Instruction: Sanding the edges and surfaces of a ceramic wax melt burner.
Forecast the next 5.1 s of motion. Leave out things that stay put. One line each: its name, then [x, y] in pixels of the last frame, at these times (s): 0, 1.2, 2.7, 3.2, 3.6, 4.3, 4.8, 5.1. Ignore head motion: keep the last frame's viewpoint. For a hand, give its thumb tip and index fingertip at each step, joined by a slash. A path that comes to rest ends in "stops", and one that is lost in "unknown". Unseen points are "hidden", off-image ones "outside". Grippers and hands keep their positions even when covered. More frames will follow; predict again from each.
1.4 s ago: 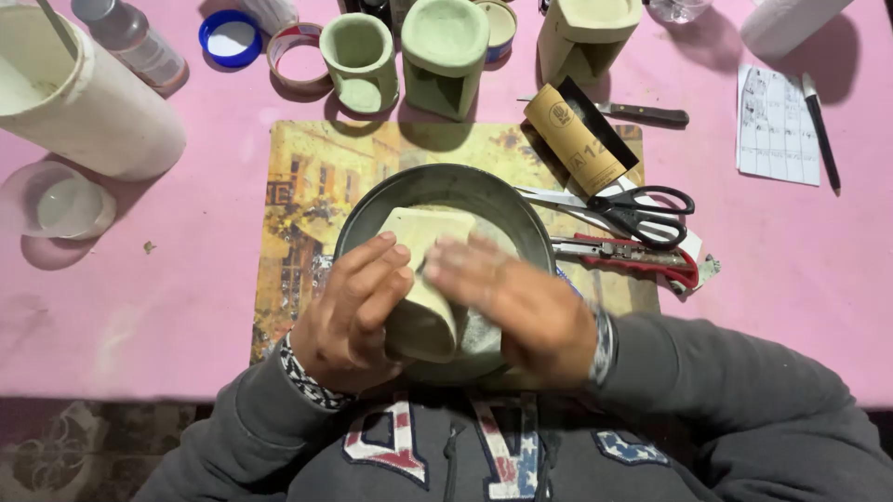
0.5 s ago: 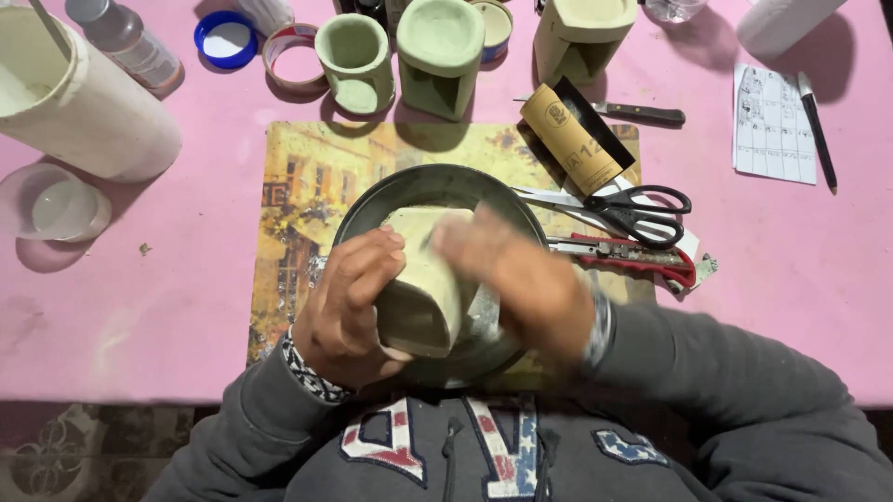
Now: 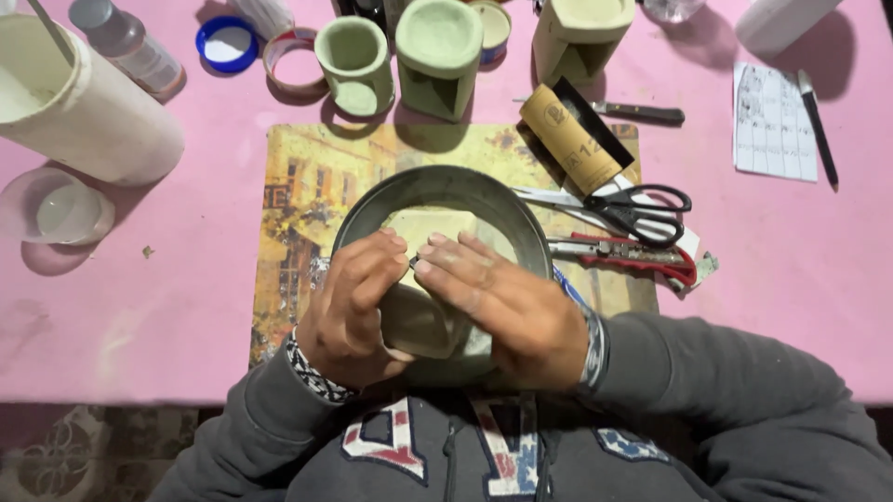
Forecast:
pale square ceramic wax melt burner: [423, 283] [401, 265] [406, 265] [411, 270] [416, 270] [387, 258] [390, 257] [393, 251]
small folded piece of sandpaper: [417, 261] [413, 279] hidden hidden [415, 257] [425, 230] [410, 261] [413, 260]
left hand: [436, 329]/[403, 260] [408, 304]/[344, 235] [412, 315]/[354, 238] [411, 320]/[351, 240] [430, 325]/[370, 242] [429, 310]/[320, 226] [405, 297]/[329, 227] [420, 287]/[322, 223]
right hand: [490, 299]/[429, 264] [487, 322]/[425, 290] [497, 315]/[436, 258] [472, 266]/[451, 192] [493, 315]/[431, 256] [478, 279]/[434, 237] [486, 306]/[423, 266] [480, 301]/[429, 255]

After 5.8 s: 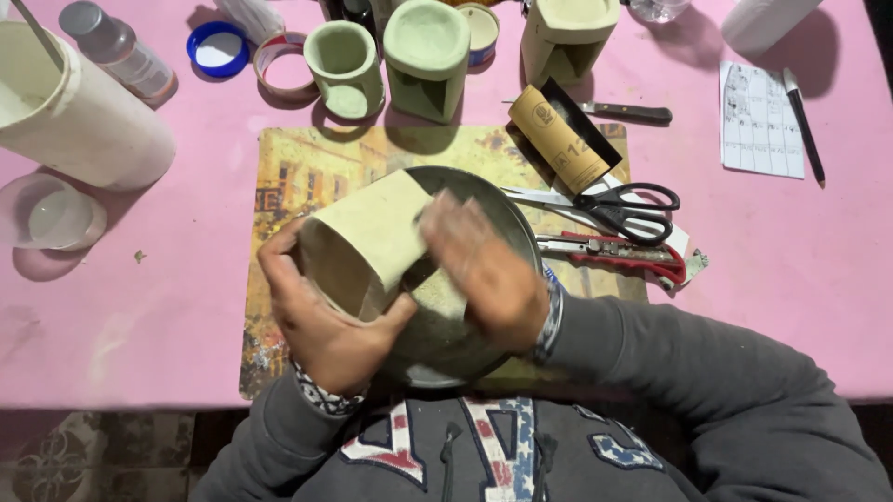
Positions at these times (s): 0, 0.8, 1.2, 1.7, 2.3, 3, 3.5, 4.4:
pale square ceramic wax melt burner: [366, 247] [361, 273] [382, 301] [380, 296] [371, 287] [360, 289] [370, 292] [356, 277]
small folded piece of sandpaper: [421, 219] [445, 205] [451, 214] [430, 227] [433, 215] [438, 214] [417, 257] [425, 252]
left hand: [404, 287]/[302, 221] [327, 288]/[332, 213] [324, 280]/[374, 250] [346, 317]/[369, 242] [337, 323]/[362, 245] [327, 344]/[331, 244] [340, 358]/[323, 240] [357, 340]/[280, 241]
right hand: [470, 264]/[433, 222] [495, 235]/[447, 190] [495, 241]/[459, 197] [499, 272]/[443, 226] [491, 266]/[444, 215] [505, 243]/[446, 205] [500, 279]/[432, 254] [477, 300]/[429, 247]

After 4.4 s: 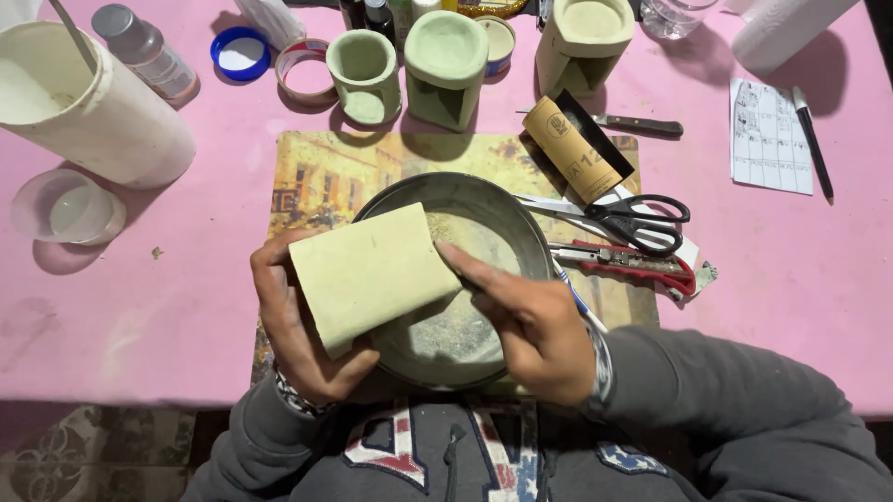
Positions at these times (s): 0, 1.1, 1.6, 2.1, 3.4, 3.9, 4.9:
small folded piece of sandpaper: [442, 254] hidden [425, 254] [436, 286] [449, 259] [474, 241] [452, 271]
left hand: [373, 338]/[301, 239] [370, 331]/[317, 225] [355, 332]/[312, 225] [356, 332]/[320, 231] [381, 334]/[289, 234] [373, 322]/[288, 228] [356, 311]/[336, 225]
right hand: [491, 303]/[447, 249] [514, 290]/[476, 226] [495, 288]/[442, 253] [504, 311]/[449, 285] [504, 300]/[455, 263] [512, 281]/[486, 237] [484, 305]/[459, 276]

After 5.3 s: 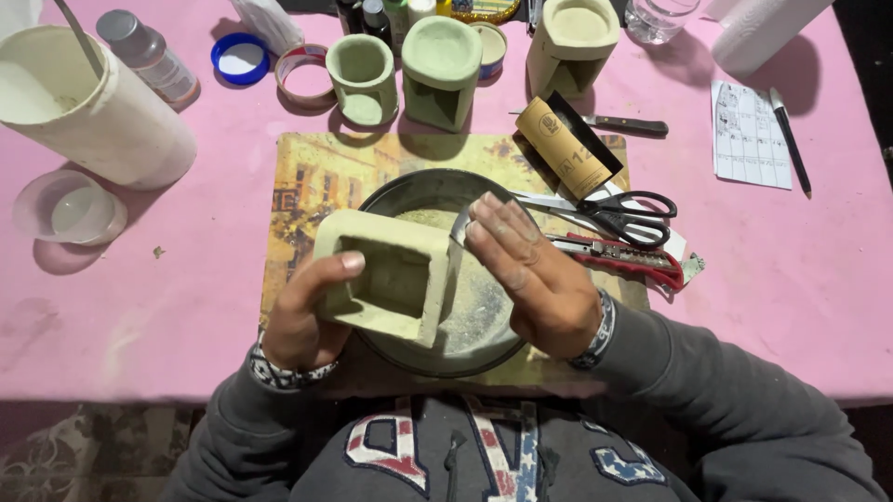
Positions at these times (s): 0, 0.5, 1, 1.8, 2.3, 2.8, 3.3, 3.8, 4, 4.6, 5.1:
pale square ceramic wax melt burner: [386, 276] [402, 281] [401, 283] [410, 282] [405, 282] [409, 276] [402, 275] [409, 277] [415, 277] [416, 278] [402, 268]
small folded piece of sandpaper: [462, 224] [458, 217] [436, 278] [459, 189] [455, 197] [450, 205] [427, 282] hidden hidden hidden [429, 255]
left hand: [348, 260]/[385, 233] [347, 234]/[398, 231] [361, 238]/[418, 252] [358, 236]/[421, 248] [348, 242]/[413, 248] [353, 240]/[423, 255] [353, 241]/[421, 247] [357, 242]/[420, 250] [361, 248]/[426, 253] [360, 246]/[426, 252] [355, 242]/[420, 248]
right hand: [532, 262]/[478, 226] [526, 255]/[476, 212] [491, 316]/[450, 286] [527, 225]/[474, 182] [491, 272]/[473, 216] [505, 253]/[457, 217] [506, 311]/[442, 281] [506, 302]/[455, 244] [486, 266]/[457, 198] [485, 258]/[454, 197] [506, 324]/[447, 260]

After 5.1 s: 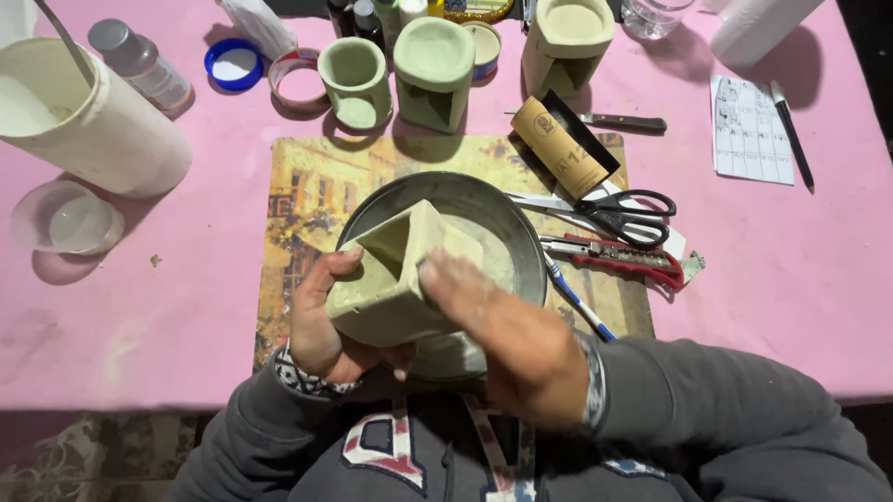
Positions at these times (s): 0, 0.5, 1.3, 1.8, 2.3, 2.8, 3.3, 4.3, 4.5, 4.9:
small folded piece of sandpaper: [421, 265] hidden hidden [444, 277] [448, 253] [452, 233] [442, 284] [450, 254] [445, 297] [451, 274]
left hand: [350, 251]/[415, 255] [346, 257]/[401, 250] [341, 265]/[374, 237] [335, 262]/[371, 237] [335, 245]/[407, 246] [339, 251]/[408, 252] [346, 246]/[415, 253] [359, 255]/[426, 262] [356, 249]/[424, 263] [358, 259]/[428, 270]
right hand: [502, 332]/[439, 271] [512, 345]/[452, 246] [462, 319]/[451, 235] [492, 314]/[466, 264] [505, 229]/[473, 205] [488, 250]/[488, 237] [466, 292]/[452, 293] [478, 236]/[460, 246] [477, 269]/[460, 289] [479, 258]/[464, 268]

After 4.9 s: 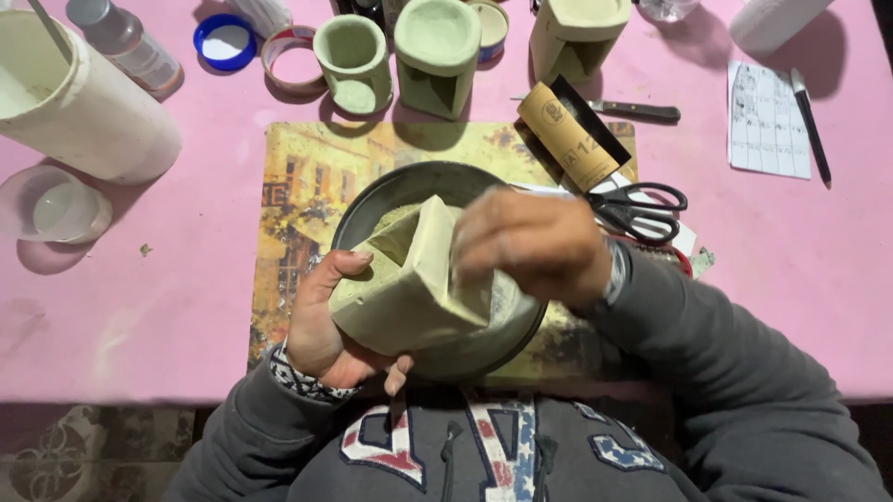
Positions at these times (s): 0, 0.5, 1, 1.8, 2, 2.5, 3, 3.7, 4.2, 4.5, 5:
small folded piece of sandpaper: [455, 276] [468, 226] [459, 250] [456, 278] [465, 234] [457, 280] [457, 280] [467, 289] [467, 263] [468, 262] [456, 295]
left hand: [356, 255]/[430, 267] [354, 257]/[429, 275] [358, 257]/[433, 275] [359, 253]/[433, 269] [361, 256]/[433, 278] [365, 260]/[435, 279] [363, 258]/[435, 271] [376, 266]/[443, 285] [369, 261]/[438, 279] [369, 261]/[438, 271] [350, 254]/[421, 280]
right hand: [485, 259]/[468, 271] [487, 211]/[480, 221] [487, 232]/[470, 248] [477, 262]/[470, 275] [488, 214]/[475, 222] [477, 261]/[469, 275] [478, 253]/[468, 272] [491, 270]/[477, 286] [481, 250]/[473, 264] [481, 253]/[473, 261] [473, 294]/[468, 294]

